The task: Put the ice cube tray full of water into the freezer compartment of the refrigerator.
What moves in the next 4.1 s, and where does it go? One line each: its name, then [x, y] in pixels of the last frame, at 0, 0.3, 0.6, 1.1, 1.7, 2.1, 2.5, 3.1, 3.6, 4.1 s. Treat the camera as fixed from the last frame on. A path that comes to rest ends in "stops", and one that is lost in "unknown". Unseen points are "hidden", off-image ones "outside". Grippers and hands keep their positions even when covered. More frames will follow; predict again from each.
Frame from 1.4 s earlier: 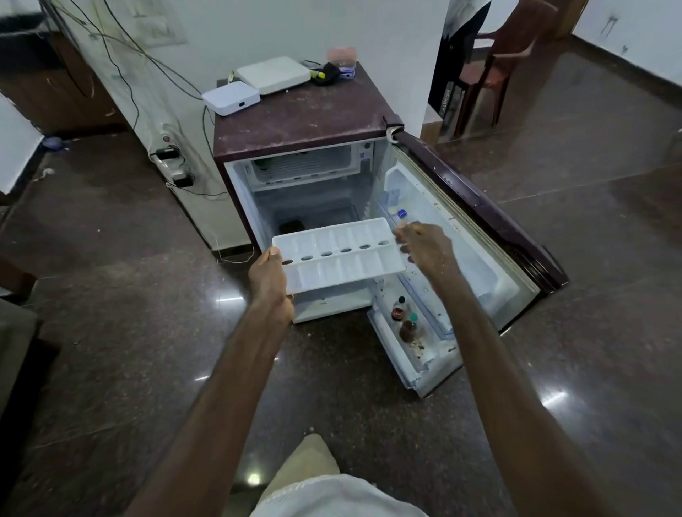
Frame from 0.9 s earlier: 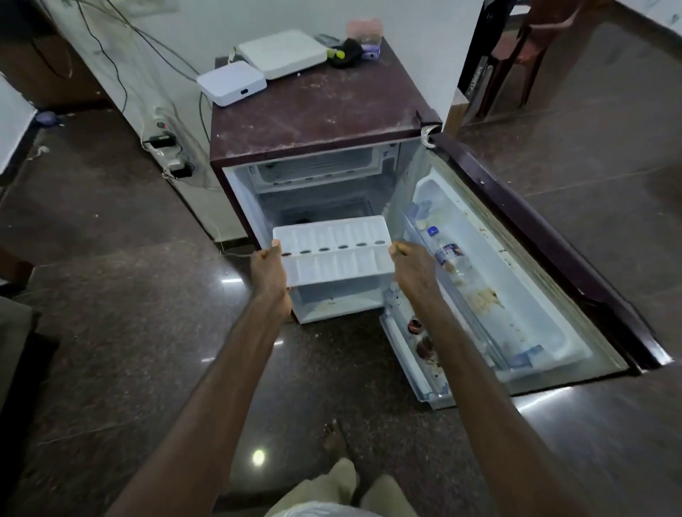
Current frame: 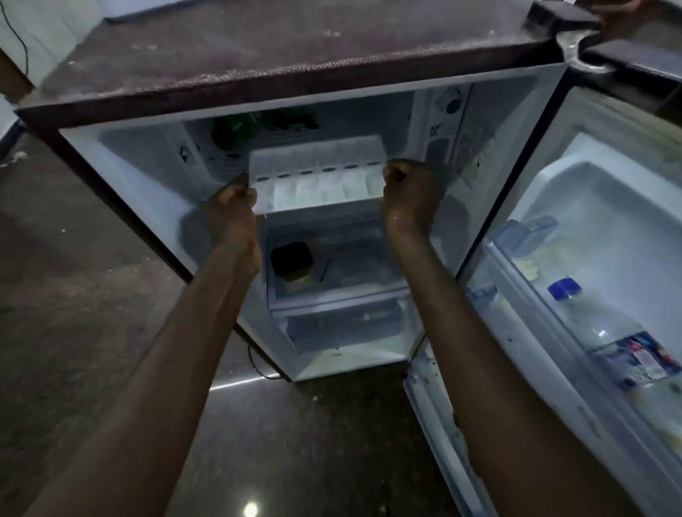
white ice cube tray: [318, 174] [316, 167] [315, 160] [313, 148] stops
maroon refrigerator door: [591, 298] [591, 298] [591, 298] [591, 298] [591, 298] [591, 298] outside hidden hidden [497, 491]

